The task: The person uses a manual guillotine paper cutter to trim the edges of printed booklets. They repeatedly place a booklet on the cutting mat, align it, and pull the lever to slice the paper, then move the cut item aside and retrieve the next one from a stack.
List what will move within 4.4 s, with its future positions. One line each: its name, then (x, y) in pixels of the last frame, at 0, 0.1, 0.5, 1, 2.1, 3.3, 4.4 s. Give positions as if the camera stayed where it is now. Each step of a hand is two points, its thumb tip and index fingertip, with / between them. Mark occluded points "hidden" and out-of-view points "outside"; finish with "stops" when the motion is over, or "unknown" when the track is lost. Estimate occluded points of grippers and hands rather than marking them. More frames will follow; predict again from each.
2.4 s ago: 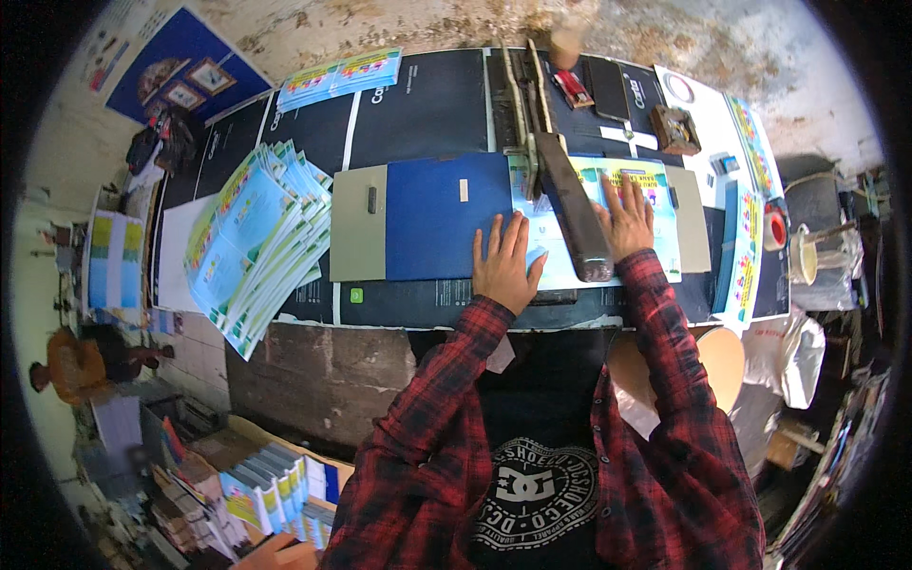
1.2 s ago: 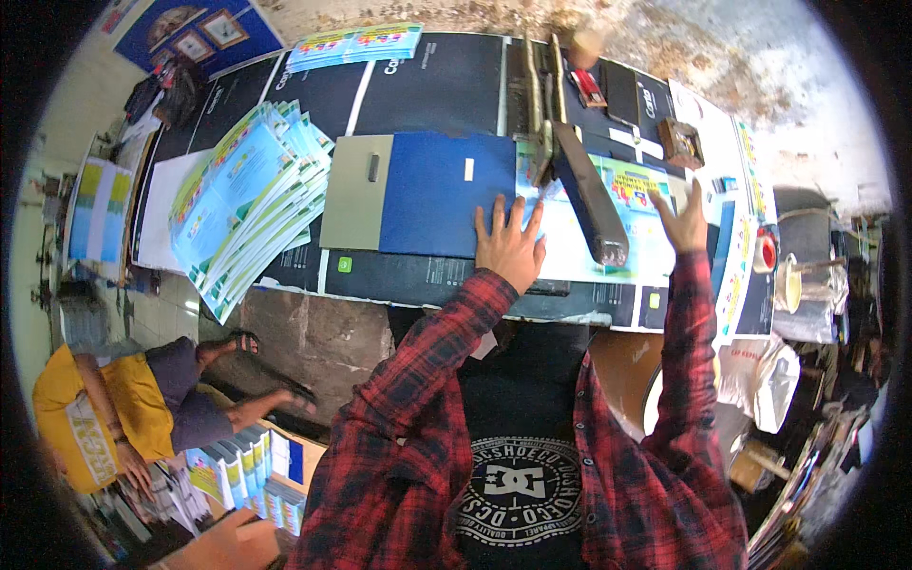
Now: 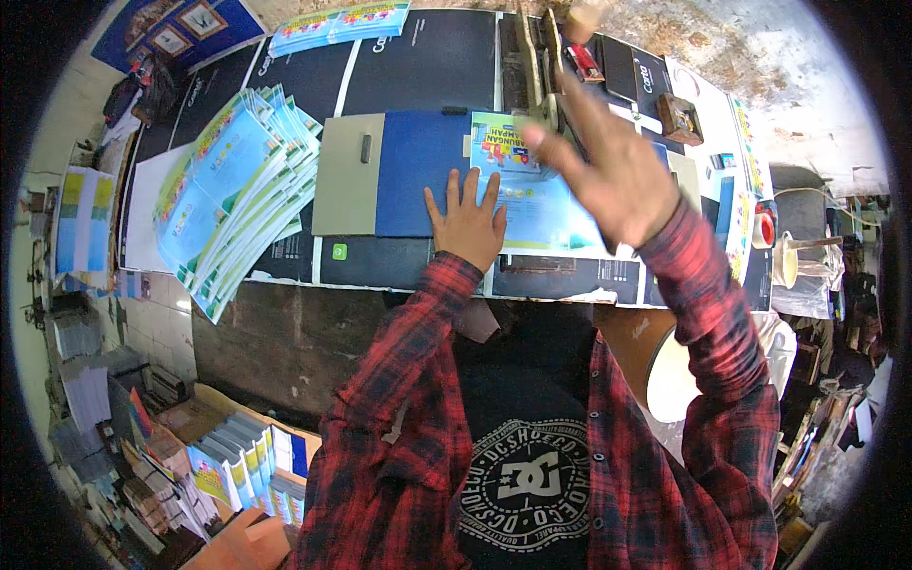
light blue printed booklet: (564, 185) (568, 185) (567, 186) (547, 194) (510, 187) (510, 184) (467, 185)
long dark metal lever handle: (587, 164) (583, 149) (610, 173) stops
left hand: (502, 209)/(494, 175) (509, 210)/(501, 176) (503, 207)/(494, 173) (456, 168)/(460, 170) (514, 215)/(495, 168) (524, 205)/(502, 142) (504, 217)/(477, 149)
right hand: (537, 147)/(572, 81) (518, 209)/(558, 135) (589, 131)/(585, 85) (583, 218)/(612, 182) (555, 221)/(573, 171) (632, 127)/(626, 109) (571, 192)/(575, 178)

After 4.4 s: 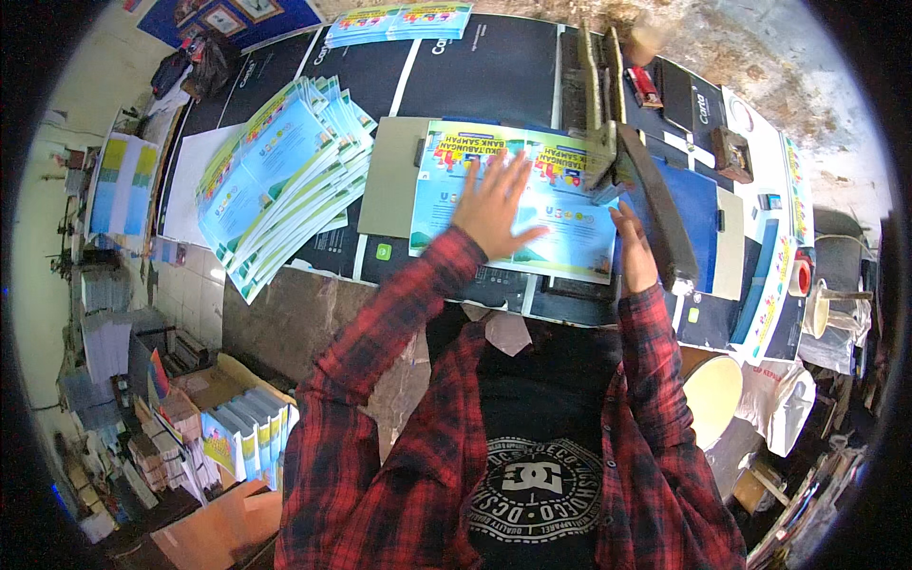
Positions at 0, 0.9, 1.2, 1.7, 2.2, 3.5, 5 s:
light blue printed booklet: (513, 199) (515, 198) (516, 199) (131, 127) (272, 160) stops
light blue printed booklet: (770, 296) (770, 296) (770, 296) (770, 296) (770, 296) (765, 292) (751, 389)
long dark metal lever handle: (658, 207) (627, 186) (657, 205) stops
left hand: (547, 237)/(525, 166) (549, 271)/(544, 200) (486, 262)/(511, 234) (123, 220)/(117, 195) (400, 243)/(398, 230) (361, 325)/(364, 326) (638, 378)/(641, 342)
right hand: (615, 217)/(620, 203) (562, 257)/(600, 190) (682, 136)/(686, 88) (787, 300)/(783, 262) (728, 337)/(732, 311) (757, 271)/(779, 288) (718, 358)/(725, 346)

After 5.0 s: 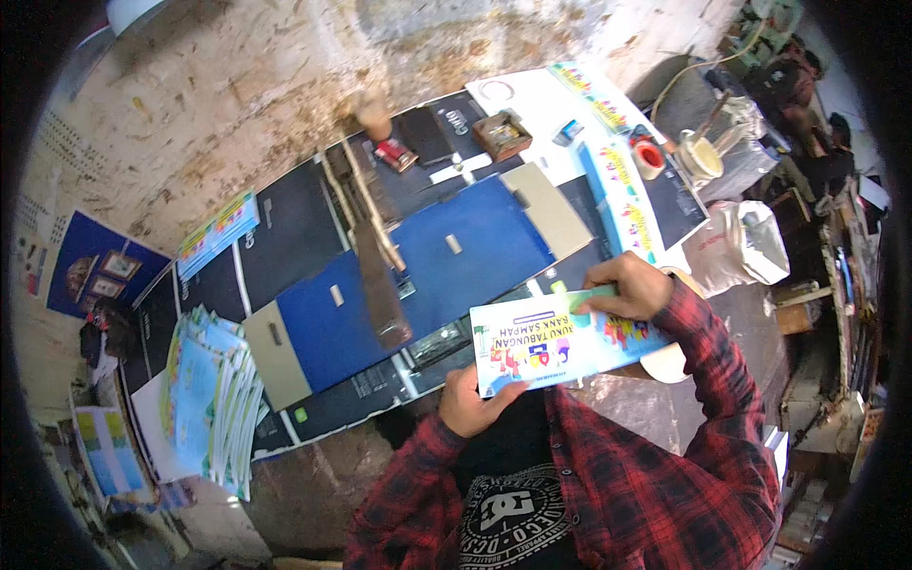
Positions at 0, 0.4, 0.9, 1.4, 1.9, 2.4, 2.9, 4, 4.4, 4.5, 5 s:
light blue printed booklet: (573, 336) (455, 292) (442, 270) (466, 256) (465, 255) (465, 256) (452, 262) (446, 264) (437, 271) stops
long dark metal lever handle: (379, 282) (379, 282) (379, 282) (379, 282) (379, 282) (379, 282) (379, 282) (379, 282) (357, 291) (366, 273) (377, 286)
left hand: (519, 384)/(506, 355) (378, 335)/(373, 327) (340, 313)/(349, 319) (367, 300)/(375, 307) (366, 303)/(373, 306) (369, 303)/(375, 308) (373, 309)/(375, 311) (422, 314)/(394, 291) (426, 317)/(397, 292) (429, 319)/(400, 293) (422, 312)/(403, 282)
right hand: (580, 312)/(584, 295) (431, 271)/(428, 237) (427, 283)/(437, 247) (453, 262)/(467, 226) (456, 258)/(469, 221) (444, 262)/(456, 225) (407, 282)/(418, 242) (469, 209)/(469, 174) (351, 315)/(358, 241) (376, 329)/(369, 262) (461, 204)/(476, 168)

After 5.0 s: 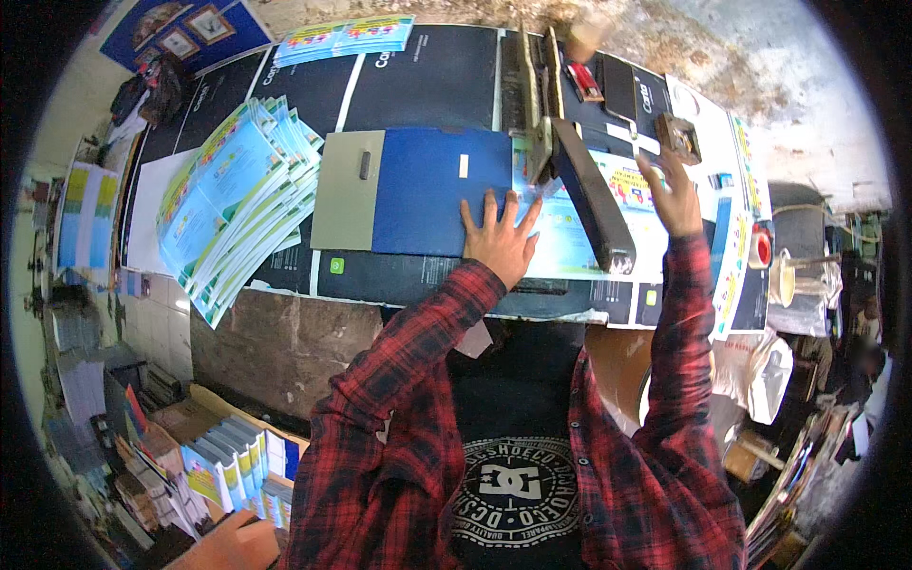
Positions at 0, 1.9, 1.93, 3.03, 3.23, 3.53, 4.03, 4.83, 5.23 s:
light blue printed booklet: (596, 214) (565, 211) (567, 214) (526, 204) (510, 208) (513, 207) (498, 207) (506, 205) (482, 201)
long dark metal lever handle: (594, 197) (594, 197) (594, 197) (594, 197) (594, 197) (594, 197) (567, 180) (612, 189) (612, 189)
left hand: (535, 237)/(537, 199) (490, 210)/(462, 190) (488, 208)/(462, 192) (484, 218)/(465, 175) (500, 234)/(486, 198) (507, 228)/(492, 192) (506, 233)/(490, 196) (499, 235)/(487, 195) (477, 229)/(462, 190)
right hand: (640, 175)/(663, 155) (595, 209)/(619, 181) (594, 222)/(620, 194) (537, 230)/(556, 189) (557, 227)/(575, 186) (586, 125)/(585, 56) (513, 251)/(541, 169) (602, 217)/(624, 192) (595, 207)/(597, 192)

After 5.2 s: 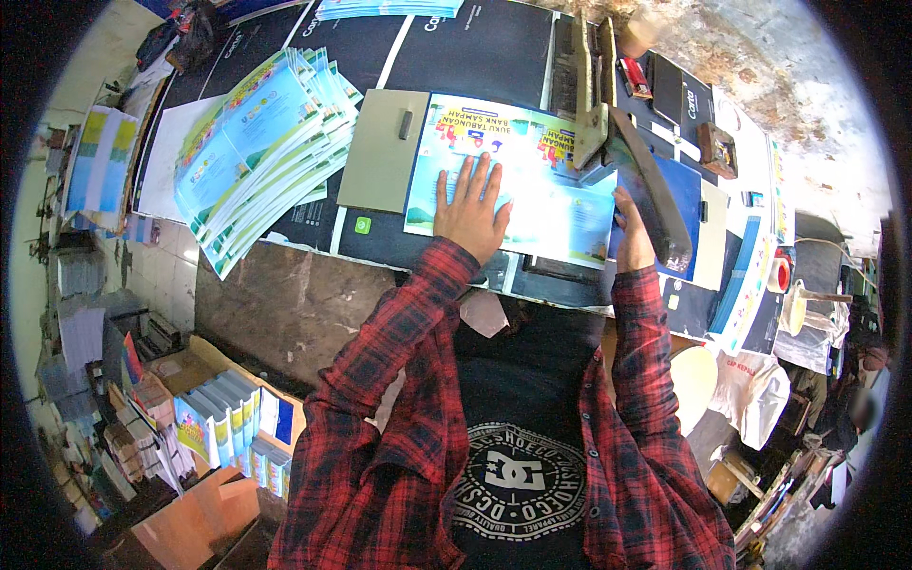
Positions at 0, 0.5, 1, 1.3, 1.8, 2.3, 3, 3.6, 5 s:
light blue printed booklet: (516, 178) (495, 179) (500, 177) (497, 176) (485, 218) (177, 103) (250, 131) stops
light blue printed booklet: (752, 285) (752, 285) (752, 285) (752, 285) (752, 285) (752, 285) (752, 285) (763, 288) (602, 212)
long dark metal lever handle: (651, 185) (651, 185) (619, 169) (642, 191) stops
left hand: (507, 206)/(496, 165) (486, 201)/(474, 161) (491, 203)/(479, 162) (484, 211)/(468, 166) (378, 231)/(397, 213) (167, 190)/(166, 158) (310, 228)/(309, 211) (392, 302)/(396, 273) (496, 166)/(500, 165)
right hand: (626, 199)/(628, 184) (641, 181)/(637, 162) (542, 217)/(588, 154) (604, 143)/(610, 111) (727, 215)/(718, 190) (737, 253)/(718, 229) (767, 307)/(759, 310) (733, 266)/(751, 293) (596, 208)/(624, 185)

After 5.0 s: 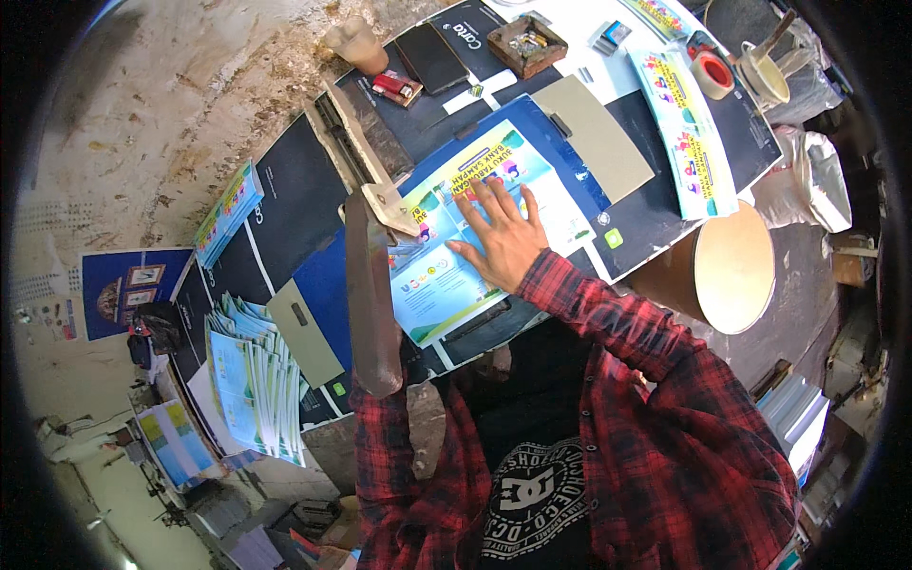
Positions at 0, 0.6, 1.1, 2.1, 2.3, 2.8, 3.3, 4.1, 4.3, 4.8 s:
light blue printed booklet: (477, 228) (497, 206) (490, 209) (444, 250) (447, 240) (436, 252) (427, 251) (413, 267) (411, 266) (425, 258)
long dark metal lever handle: (370, 292) (370, 292) (370, 292) (370, 292) (374, 264) (417, 252) (417, 252) (369, 289) (400, 230) (372, 294)
left hand: (374, 276)/(384, 263) (384, 263)/(389, 263) (387, 264)/(387, 262) (460, 271)/(422, 248) (463, 271)/(425, 247) (455, 275)/(419, 244) (439, 281)/(411, 255) (426, 288)/(398, 265) (432, 284)/(403, 260) (397, 286)/(363, 276)
right hand: (456, 243)/(464, 196) (475, 214)/(489, 167) (452, 216)/(471, 164) (291, 308)/(302, 200) (380, 327)/(374, 240) (378, 267)/(376, 205) (527, 187)/(549, 131) (331, 330)/(297, 248) (416, 332)/(384, 275) (415, 198)/(424, 141)

